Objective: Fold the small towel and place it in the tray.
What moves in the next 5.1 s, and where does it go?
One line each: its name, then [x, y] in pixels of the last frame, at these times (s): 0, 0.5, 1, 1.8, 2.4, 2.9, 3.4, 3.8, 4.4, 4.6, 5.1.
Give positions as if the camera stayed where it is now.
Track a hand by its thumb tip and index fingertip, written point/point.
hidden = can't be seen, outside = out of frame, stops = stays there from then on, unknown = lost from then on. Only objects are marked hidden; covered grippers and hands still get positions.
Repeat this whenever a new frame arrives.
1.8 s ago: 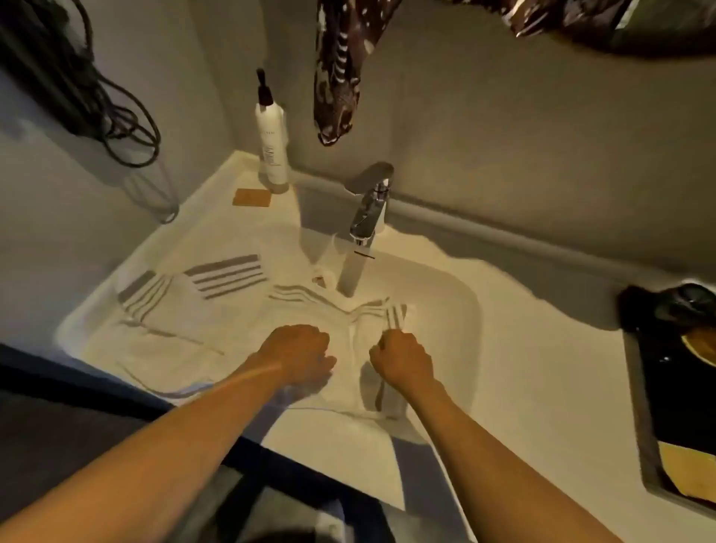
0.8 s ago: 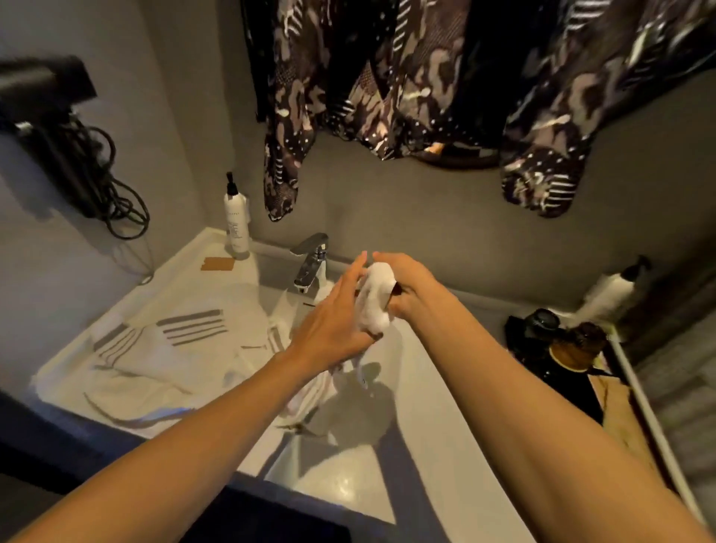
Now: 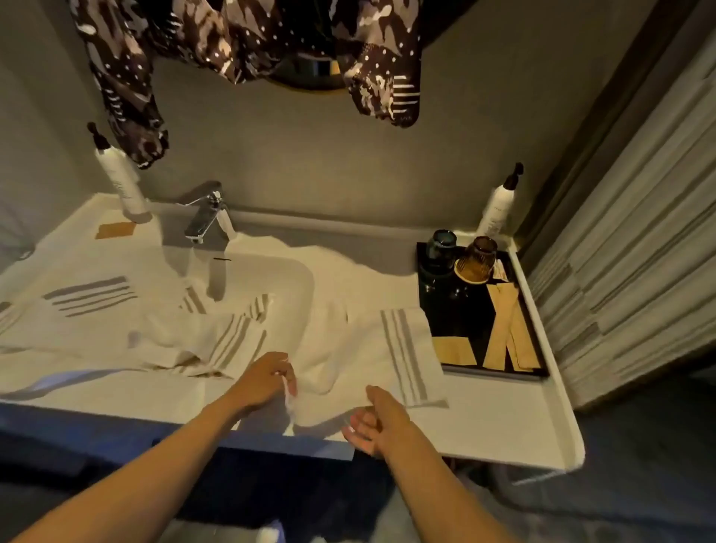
small white towel with grey stripes: [360, 364] [354, 372] [370, 280] [344, 353] [340, 351] [356, 317] [399, 371] [361, 372] [357, 364] [362, 367] [365, 352]
left hand: [275, 386]/[291, 396] [306, 387]/[298, 389] [301, 256]/[298, 261] [255, 322]/[267, 327] [291, 343]/[273, 341] [287, 310]/[286, 304] [362, 386]/[375, 372] [320, 322]/[336, 340] [345, 375]/[348, 347] [341, 383]/[354, 367] [346, 336]/[360, 350]
right hand: [361, 389]/[354, 402] [414, 389]/[426, 399] [454, 297]/[444, 304] [426, 314]/[404, 325] [394, 339]/[408, 336] [416, 318]/[420, 309] [468, 365]/[475, 367] [342, 317]/[352, 338] [353, 367]/[362, 340] [382, 359]/[408, 355] [344, 363]/[356, 368]

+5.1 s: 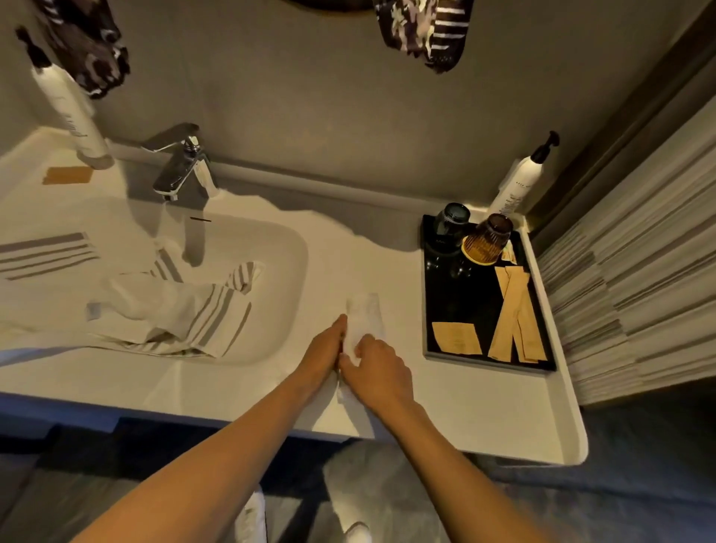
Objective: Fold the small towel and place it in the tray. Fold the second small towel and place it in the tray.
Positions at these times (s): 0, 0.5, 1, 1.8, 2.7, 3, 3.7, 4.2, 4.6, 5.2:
small white towel with grey stripes: [362, 334] [355, 341] [355, 342] [458, 270] stops
small white towel with grey stripes: [170, 311] [170, 311] [170, 311] [170, 311] [170, 311] [187, 316] [197, 277] [327, 184] [343, 334] [336, 344]
left hand: [346, 319]/[361, 335] [349, 336]/[319, 331] [354, 324]/[341, 359] [454, 263]/[427, 256] [319, 250]/[321, 239] [159, 318]/[147, 310] [166, 202]/[177, 202] [264, 72]/[264, 55] [268, 366]/[275, 369] [261, 290]/[249, 280]
right hand: [344, 351]/[356, 355] [348, 378]/[363, 350] [366, 347]/[365, 344] [500, 252]/[512, 250] [339, 229]/[333, 233] [217, 281]/[222, 278] [169, 240]/[179, 250] [375, 139]/[385, 117] [394, 408]/[401, 398] [425, 323]/[427, 316]

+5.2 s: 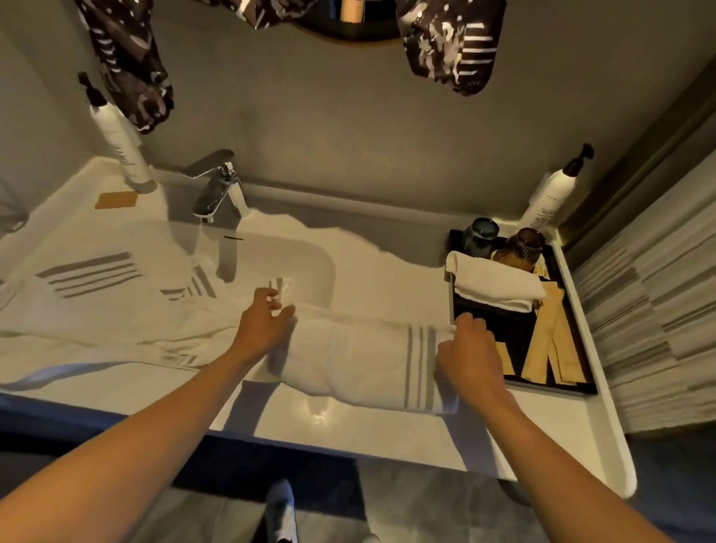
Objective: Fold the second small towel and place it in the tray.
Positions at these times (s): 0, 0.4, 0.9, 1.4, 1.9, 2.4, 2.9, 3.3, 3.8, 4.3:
small white towel with grey stripes: [364, 360] [357, 364] [346, 373] [359, 370] [384, 388] [384, 387] [383, 380] [370, 375] [396, 365] [490, 318]
left hand: [291, 309]/[280, 298] [293, 346]/[274, 338] [288, 364]/[280, 335] [358, 404]/[368, 386] [335, 356]/[345, 363] [370, 406]/[379, 373] [374, 385]/[389, 390] [358, 367]/[344, 384] [380, 343]/[383, 358] [473, 318]/[486, 296]
right hand: [455, 343]/[456, 336] [398, 381]/[395, 360] [415, 403]/[415, 390] [418, 374]/[432, 364] [375, 351]/[391, 364] [384, 389]/[400, 354] [396, 363]/[409, 362] [367, 370]/[374, 376] [398, 365]/[391, 360] [540, 330]/[542, 311]

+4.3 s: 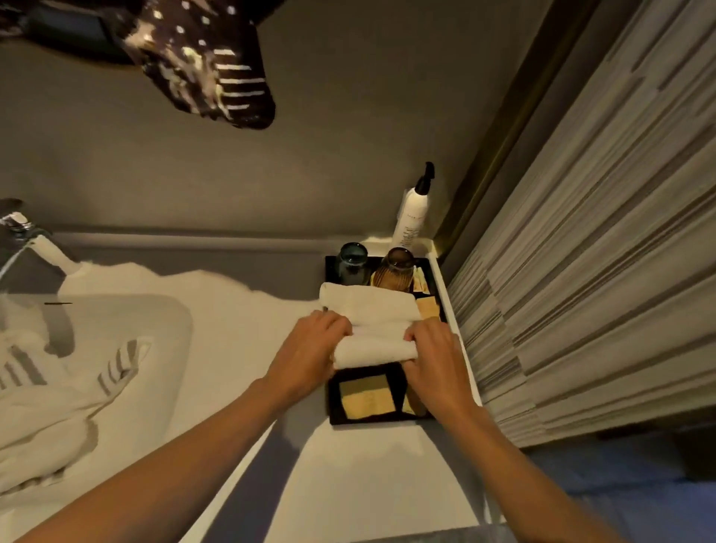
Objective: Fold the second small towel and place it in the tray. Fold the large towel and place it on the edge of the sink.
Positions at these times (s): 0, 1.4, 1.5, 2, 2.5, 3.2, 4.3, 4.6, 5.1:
large white towel with grey stripes: [39, 420] [39, 420] [39, 420] [119, 424] [154, 394] [254, 339] [291, 250] [327, 268] [306, 361]
left hand: [340, 361]/[348, 336] [115, 390]/[124, 384] [32, 431]/[41, 420] outside outside [57, 487]/[90, 449] [2, 196]/[4, 187] [57, 303]/[85, 291] [77, 485]/[92, 464]
right hand: [407, 363]/[404, 343] [141, 354]/[151, 358] [88, 388]/[101, 390] [48, 415]/[52, 398] [16, 399]/outside [250, 438]/[243, 407] [385, 228]/[384, 197] [433, 350]/[430, 303] [412, 506]/[409, 453]

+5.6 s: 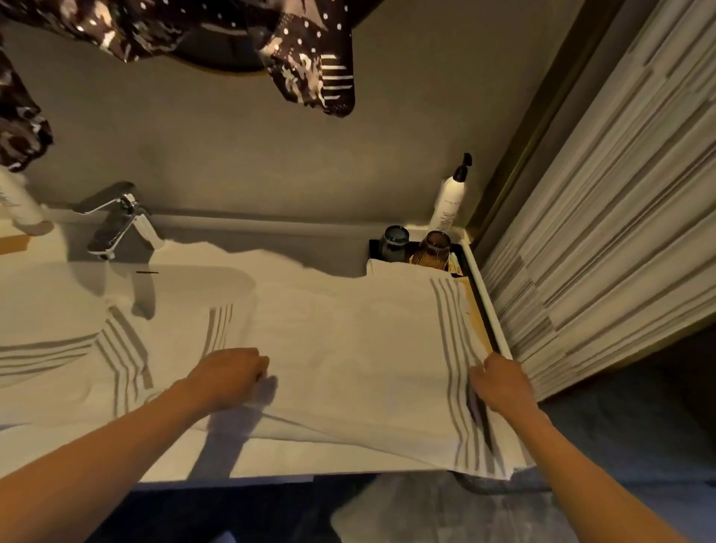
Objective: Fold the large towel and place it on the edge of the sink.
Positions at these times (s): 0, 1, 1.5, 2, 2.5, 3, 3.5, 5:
large white towel with grey stripes: [352, 364] [311, 361] [235, 360] [242, 365] [208, 361] [245, 370] [287, 360] [287, 364]
left hand: [265, 379]/[258, 377] [320, 345]/[330, 347] [136, 335]/[180, 348] [148, 383]/[140, 385] [99, 384]/[105, 388] [197, 377]/[193, 387] [249, 370]/[250, 381] [269, 381]/[268, 350]
right hand: [476, 365]/[483, 374] [394, 262]/[400, 273] [158, 317]/[157, 330] [191, 377]/[219, 350] [92, 405]/[106, 414] [304, 296]/[326, 296] [321, 281]/[325, 263] [278, 361]/[291, 334]

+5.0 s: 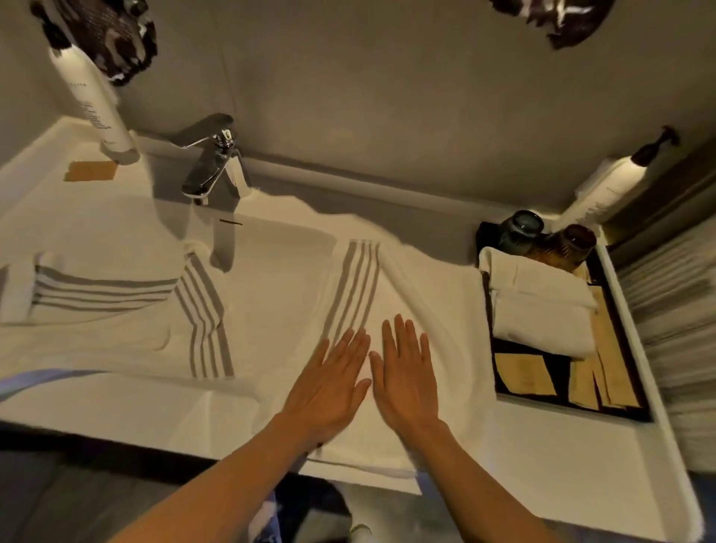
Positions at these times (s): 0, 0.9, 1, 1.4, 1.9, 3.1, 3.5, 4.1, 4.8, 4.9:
large white towel with grey stripes: [386, 358] [379, 413] [371, 426] [366, 427] [359, 448] [400, 345] [397, 355] [390, 363] [402, 385] [406, 384]
left hand: [366, 376]/[365, 337] [317, 510]/[334, 491] outside/[335, 528] outside/[310, 498] [364, 519]/[372, 444] [388, 385]/[416, 350] [369, 393]/[376, 375] [373, 375]/[383, 353] [362, 322]/[366, 324] [374, 341]/[375, 320]
right hand: [376, 353]/[390, 322] outside/[470, 508] outside/[474, 526] outside/[475, 526] [492, 473]/[480, 480] [481, 370]/[504, 359] [462, 374]/[486, 363] [443, 367]/[455, 363] [417, 351]/[413, 374] [451, 352]/[440, 353]

